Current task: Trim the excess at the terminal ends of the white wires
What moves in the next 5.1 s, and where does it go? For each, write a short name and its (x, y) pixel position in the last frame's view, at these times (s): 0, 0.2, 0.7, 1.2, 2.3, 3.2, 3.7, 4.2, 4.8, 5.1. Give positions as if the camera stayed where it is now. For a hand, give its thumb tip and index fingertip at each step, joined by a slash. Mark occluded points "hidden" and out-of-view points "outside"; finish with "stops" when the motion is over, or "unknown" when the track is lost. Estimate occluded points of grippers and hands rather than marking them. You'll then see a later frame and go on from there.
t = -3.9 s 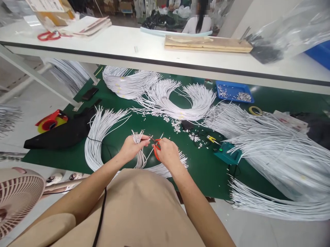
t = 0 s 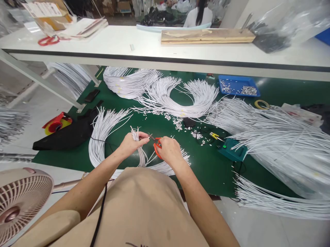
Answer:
red-handled scissors: (157, 143) (158, 144) (163, 141) (163, 136) (176, 137) (158, 135) (161, 139) (162, 141) (157, 144) (157, 144)
right hand: (157, 144)/(159, 145) (159, 144)/(161, 146) (155, 140)/(155, 141) (155, 135)/(153, 136) (172, 131)/(174, 128) (151, 134)/(151, 135) (153, 136)/(153, 140) (154, 138)/(154, 140) (155, 145)/(159, 148) (155, 145)/(159, 149)

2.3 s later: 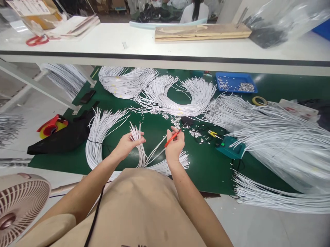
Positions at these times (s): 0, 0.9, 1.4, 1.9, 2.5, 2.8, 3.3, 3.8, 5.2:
red-handled scissors: (173, 137) (154, 136) (158, 139) (159, 141) (154, 145) (154, 145) (154, 146) (159, 138) (154, 137)
right hand: (169, 131)/(170, 128) (147, 135)/(148, 136) (149, 137)/(149, 141) (150, 139)/(151, 141) (152, 145)/(156, 149) (152, 146)/(156, 149) (152, 145)/(156, 150) (150, 136)/(148, 136) (152, 137)/(151, 132)

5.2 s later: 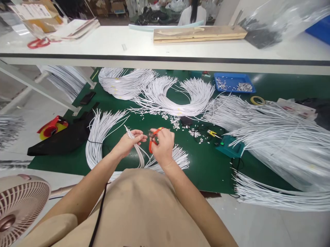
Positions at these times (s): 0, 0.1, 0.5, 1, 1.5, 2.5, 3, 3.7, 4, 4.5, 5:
red-handled scissors: (154, 137) (145, 144) (150, 146) (156, 137) (151, 143) (156, 137) (156, 139) (153, 142) (152, 145) (155, 140) (149, 136)
left hand: (144, 137)/(143, 134) (144, 136)/(142, 134) (143, 140)/(142, 136) (148, 143)/(148, 140) (145, 141)/(144, 138) (146, 142)/(145, 139) (145, 140)/(144, 134) (145, 141)/(145, 132) (144, 142)/(146, 135) (144, 144)/(146, 136) (145, 145)/(147, 137)
right hand: (152, 137)/(151, 132) (143, 144)/(145, 143) (143, 146)/(145, 148) (146, 135)/(146, 137) (149, 144)/(152, 146) (147, 136)/(147, 137) (147, 137)/(147, 138) (151, 140)/(150, 142) (154, 144)/(155, 145) (147, 138)/(146, 143) (144, 135)/(142, 135)

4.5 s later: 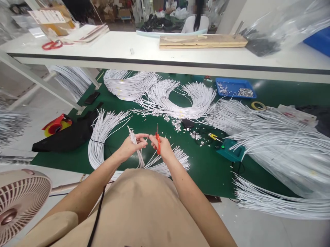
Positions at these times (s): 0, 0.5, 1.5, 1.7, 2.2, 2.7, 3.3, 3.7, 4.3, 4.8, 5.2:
red-handled scissors: (158, 140) (152, 135) (152, 144) (153, 144) (152, 144) (159, 137) (158, 137) (157, 138) (148, 138) (156, 137) (152, 143)
right hand: (150, 137)/(148, 142) (147, 134)/(145, 135) (151, 144)/(153, 147) (154, 144)/(155, 147) (152, 144)/(155, 146) (150, 136)/(149, 136) (149, 137)/(148, 139) (149, 137)/(148, 137) (143, 138)/(143, 138) (148, 136)/(148, 138) (150, 143)/(153, 146)

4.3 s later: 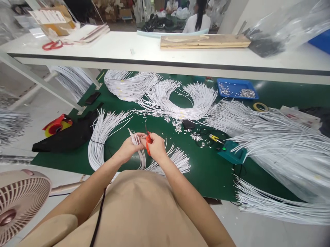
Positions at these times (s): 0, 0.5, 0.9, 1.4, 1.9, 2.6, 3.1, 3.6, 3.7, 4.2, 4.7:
red-handled scissors: (148, 139) (157, 139) (152, 145) (153, 145) (157, 138) (156, 140) (150, 146) (151, 146) (151, 146) (156, 139) (159, 140)
left hand: (147, 145)/(145, 136) (146, 142)/(145, 135) (146, 142)/(145, 139) (146, 140)/(146, 140) (147, 142)/(146, 140) (145, 140)/(145, 138) (144, 139)/(145, 140) (145, 140)/(144, 140) (145, 140)/(145, 141) (146, 141)/(146, 140) (148, 143)/(149, 144)
right hand: (143, 139)/(143, 140) (148, 138)/(148, 139) (150, 144)/(153, 148) (152, 145)/(154, 148) (148, 137)/(147, 137) (148, 138)/(147, 139) (150, 147)/(150, 146) (150, 145)/(152, 147) (149, 145)/(152, 148) (148, 139)/(147, 139) (150, 139)/(150, 141)

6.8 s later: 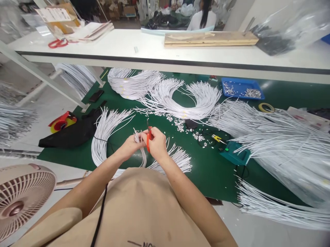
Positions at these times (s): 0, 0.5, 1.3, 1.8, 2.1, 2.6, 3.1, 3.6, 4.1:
red-handled scissors: (149, 136) (158, 135) (156, 140) (155, 141) (157, 142) (162, 136) (162, 135) (161, 138) (153, 139)
left hand: (149, 142)/(151, 136) (147, 136)/(146, 131) (148, 137)/(149, 135) (146, 137)/(149, 137) (146, 136)/(149, 136) (149, 137)/(150, 137) (150, 135)/(149, 135) (149, 135)/(151, 137) (146, 133)/(149, 132)
right hand: (145, 133)/(143, 135) (147, 134)/(146, 134) (156, 140)/(158, 141) (153, 141)/(156, 142) (153, 141)/(155, 145) (153, 135)/(152, 136) (155, 130)/(152, 133) (154, 134)/(152, 136) (154, 138)/(154, 140)

